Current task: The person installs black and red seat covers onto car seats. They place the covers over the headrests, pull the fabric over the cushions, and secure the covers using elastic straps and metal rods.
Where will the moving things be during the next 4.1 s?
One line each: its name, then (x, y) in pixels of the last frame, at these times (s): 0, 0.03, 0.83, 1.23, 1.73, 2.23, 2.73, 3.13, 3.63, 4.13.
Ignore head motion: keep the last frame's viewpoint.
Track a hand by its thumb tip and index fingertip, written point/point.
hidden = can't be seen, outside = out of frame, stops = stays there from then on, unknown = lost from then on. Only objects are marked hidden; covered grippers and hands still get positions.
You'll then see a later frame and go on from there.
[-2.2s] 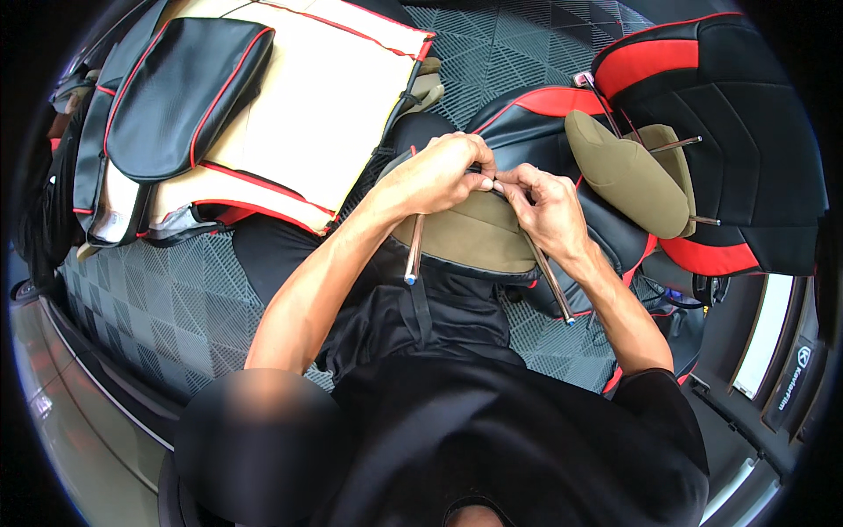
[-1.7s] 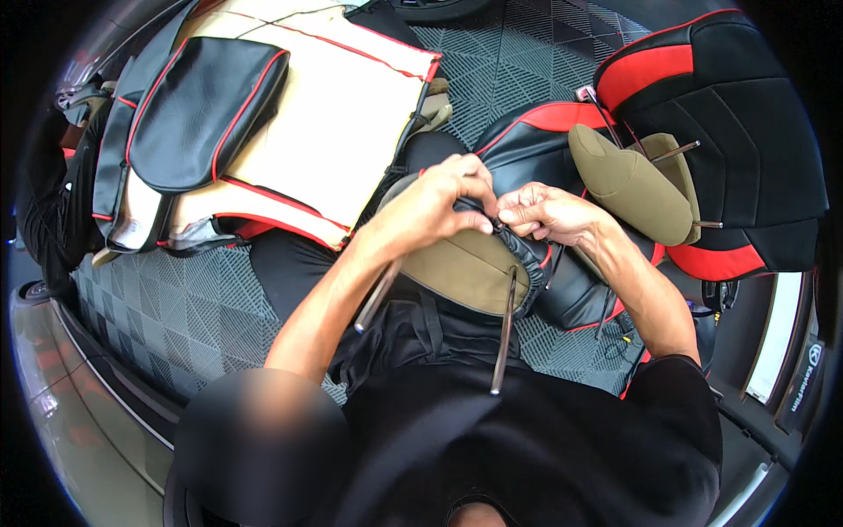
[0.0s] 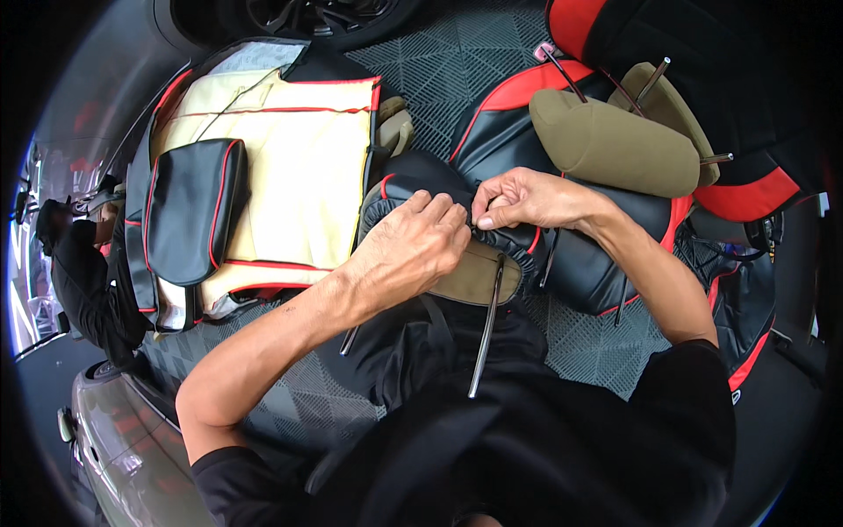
headrest in black cover with red piping: (450, 235) (451, 231) (456, 206) (451, 208) (455, 201) (466, 190) (464, 191) (464, 192) (458, 190) (451, 187)
left hand: (438, 248)/(442, 233) (440, 245)/(444, 230) (455, 221)/(457, 213) (441, 240)/(438, 227) (461, 236)/(448, 212) (470, 205)/(465, 198) (481, 203)/(472, 196) (466, 209)/(461, 208) (458, 260)/(459, 227) (501, 211)/(487, 190)
right hand: (477, 228)/(480, 227) (479, 225)/(482, 224) (492, 215)/(499, 201) (490, 209)/(500, 202) (506, 213)/(511, 199) (517, 206)/(523, 192) (509, 201)/(524, 197) (518, 198)/(527, 201) stops

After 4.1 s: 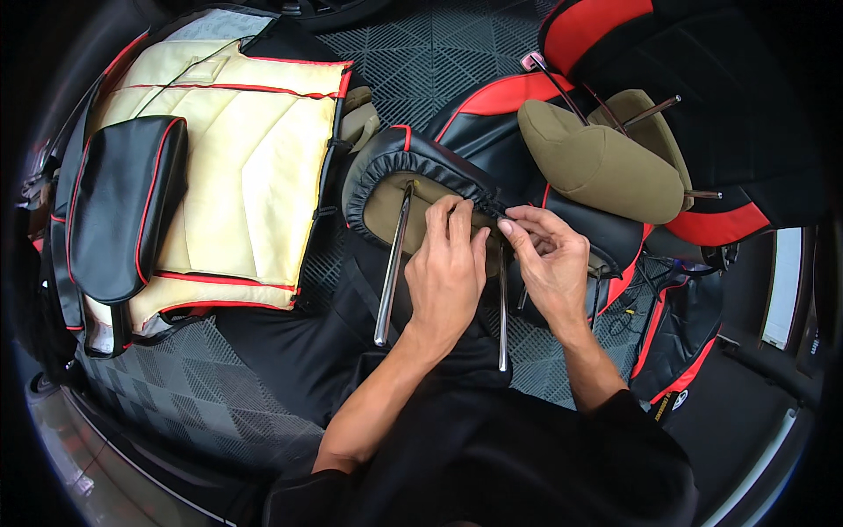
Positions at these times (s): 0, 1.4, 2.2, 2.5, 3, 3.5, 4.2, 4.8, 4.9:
headrest in black cover with red piping: (427, 200) (414, 197) (430, 191) (432, 191) (431, 193) (435, 197) (430, 195) (441, 190) (441, 190)
left hand: (481, 232)/(469, 208) (474, 218)/(470, 207) (474, 213)/(466, 213) (472, 211)/(455, 203) (468, 214)/(457, 204) (462, 212)/(455, 210) (462, 223)/(454, 231) (450, 238)/(441, 208) (452, 246)/(444, 202)
right hand: (505, 224)/(510, 215) (493, 210)/(487, 194) (487, 226)/(490, 207) (487, 230)/(491, 211) (482, 219)/(493, 195) (522, 188)/(519, 178) (502, 176)/(497, 178) (442, 231)/(443, 153) (422, 242)/(408, 157)

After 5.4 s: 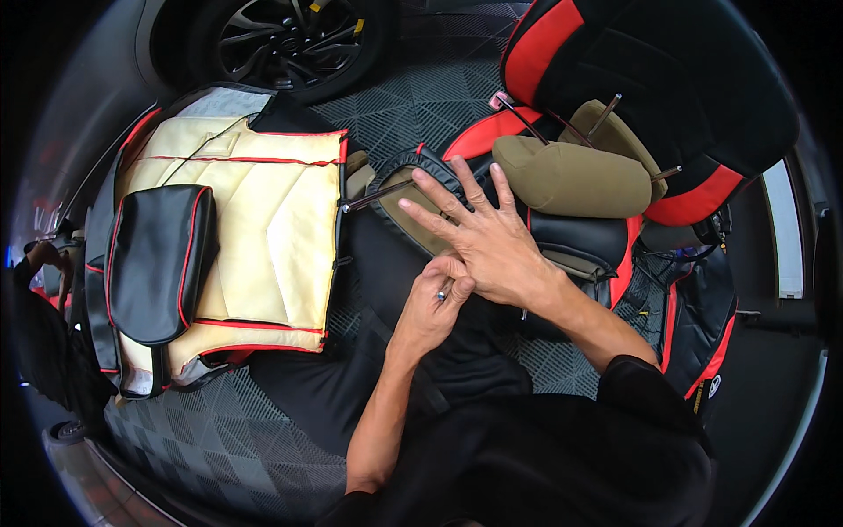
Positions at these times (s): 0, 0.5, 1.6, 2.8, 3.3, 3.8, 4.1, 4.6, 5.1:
headrest in black cover with red piping: (424, 204) (412, 207) (412, 207) (412, 207) (412, 207) (435, 223) (445, 233) (394, 267) (374, 233)
left hand: (472, 278)/(464, 286) (379, 298)/(399, 236) (357, 262)/(345, 256) (302, 249)/(314, 237) (236, 337)/(262, 353) (280, 339)/(276, 349) (274, 338)/(288, 303) (303, 307)/(303, 253) (260, 241)/(304, 207)
right hand: (423, 271)/(402, 204) (408, 294)/(383, 239) (426, 299)/(393, 267) (423, 304)/(394, 284) (487, 349)/(466, 320) (466, 206)/(469, 213) (546, 139)/(534, 176) (484, 178)/(441, 219) (443, 198)/(418, 219)

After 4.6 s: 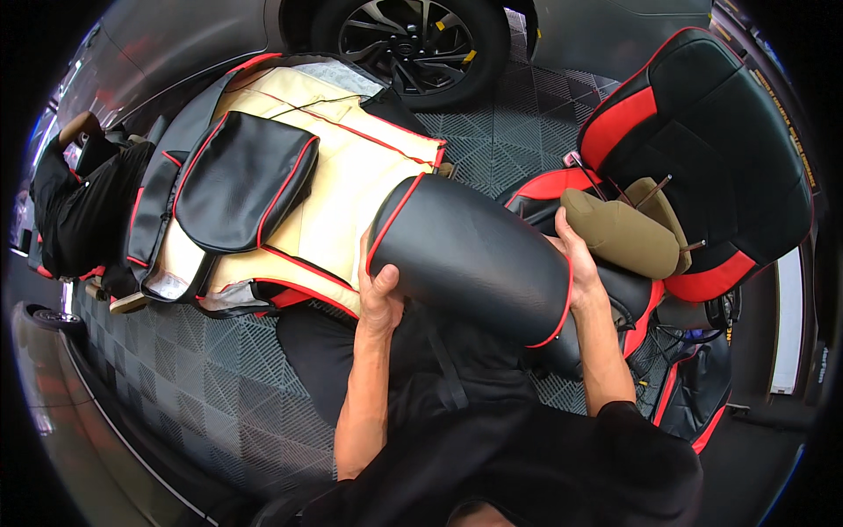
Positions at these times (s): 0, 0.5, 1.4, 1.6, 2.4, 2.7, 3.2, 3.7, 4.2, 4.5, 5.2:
headrest in black cover with red piping: (470, 260) (459, 229) (454, 262) (448, 271) (454, 286) (444, 294) (430, 299) (504, 318) (688, 390) (627, 395) hidden
left hand: (388, 265)/(390, 225) (361, 199)/(402, 189) (414, 259)/(447, 260) (416, 271)/(448, 274) (419, 289)/(453, 294) (406, 298)/(444, 301) (399, 275)/(444, 275) (460, 278)/(499, 290) (470, 272)/(501, 286) (479, 278)/(506, 288) (269, 228)/(258, 193)
right hand: (555, 214)/(512, 236) (521, 219)/(494, 231) (510, 239)/(480, 244) (514, 233)/(480, 238) (522, 235)/(477, 240) (525, 242)/(479, 244) (523, 268)/(477, 262) (575, 357)/(581, 305) (701, 413)/(698, 396) (634, 415)/(630, 405) (696, 370)/(700, 380)

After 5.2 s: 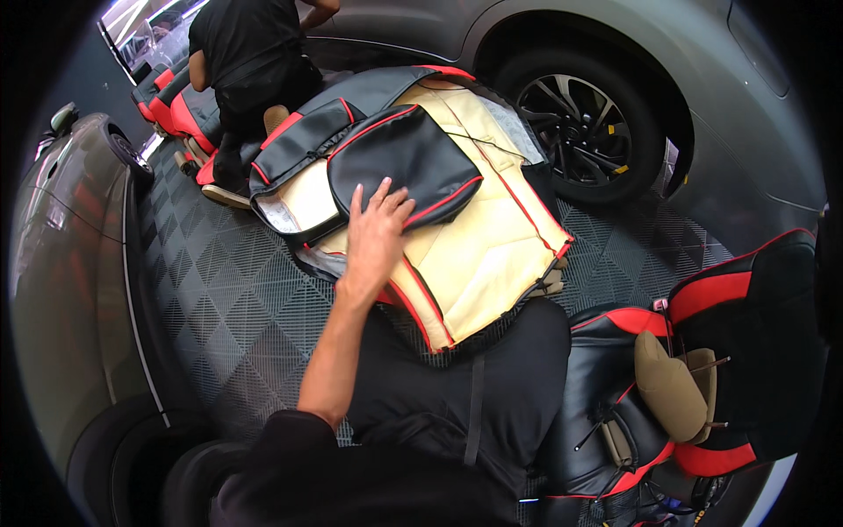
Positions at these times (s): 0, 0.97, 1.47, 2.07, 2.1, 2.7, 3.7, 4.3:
black headrest cover with red piping: (403, 167) (461, 317) (484, 302) (414, 337) (414, 339) (412, 285) (455, 262) (472, 277)
tan fabric headrest: (668, 389) (668, 389) (668, 389) (668, 389) (668, 389) (693, 355) (544, 393) (455, 362)
left hand: (403, 228)/(413, 193) (422, 281)/(422, 267) (450, 254)/(456, 246) (372, 270)/(369, 244) (372, 273)/(368, 248) (340, 264)/(343, 246) (383, 272)/(390, 267) (410, 292)/(395, 285)
right hand: outside (475, 366)/(546, 305) (520, 360)/(589, 306) (638, 422)/(686, 362) (641, 422)/(683, 361) (749, 363)/(740, 324) (552, 342)/(563, 310) (468, 340)/(479, 342)

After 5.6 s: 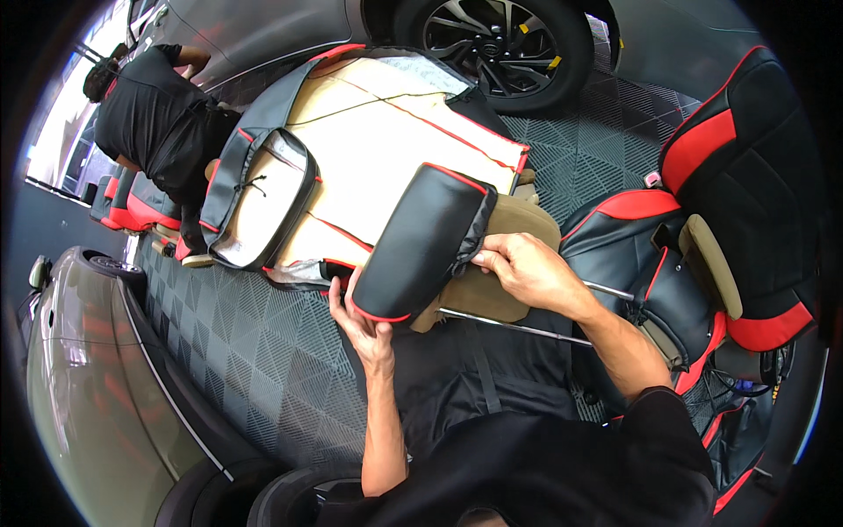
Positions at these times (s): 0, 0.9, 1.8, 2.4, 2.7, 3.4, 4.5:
black headrest cover with red piping: (423, 242) (420, 245) (462, 210) (454, 214) (462, 207) (446, 258) (477, 191)
tan fabric headrest: (485, 263) (485, 274) (496, 267) (479, 275) (478, 277) (494, 290) (479, 271)
left hand: (389, 316)/(343, 281) (364, 293)/(344, 264) (391, 275)/(388, 260) (395, 279)/(377, 253) (417, 307)/(417, 292) (362, 281)/(372, 266) (370, 266)/(390, 225)
right hand: (478, 255)/(485, 261) (490, 247)/(500, 275) (543, 221)/(539, 242) (526, 230)/(523, 256) (526, 232)/(513, 251) (491, 309)/(478, 320) (565, 242)/(545, 266)

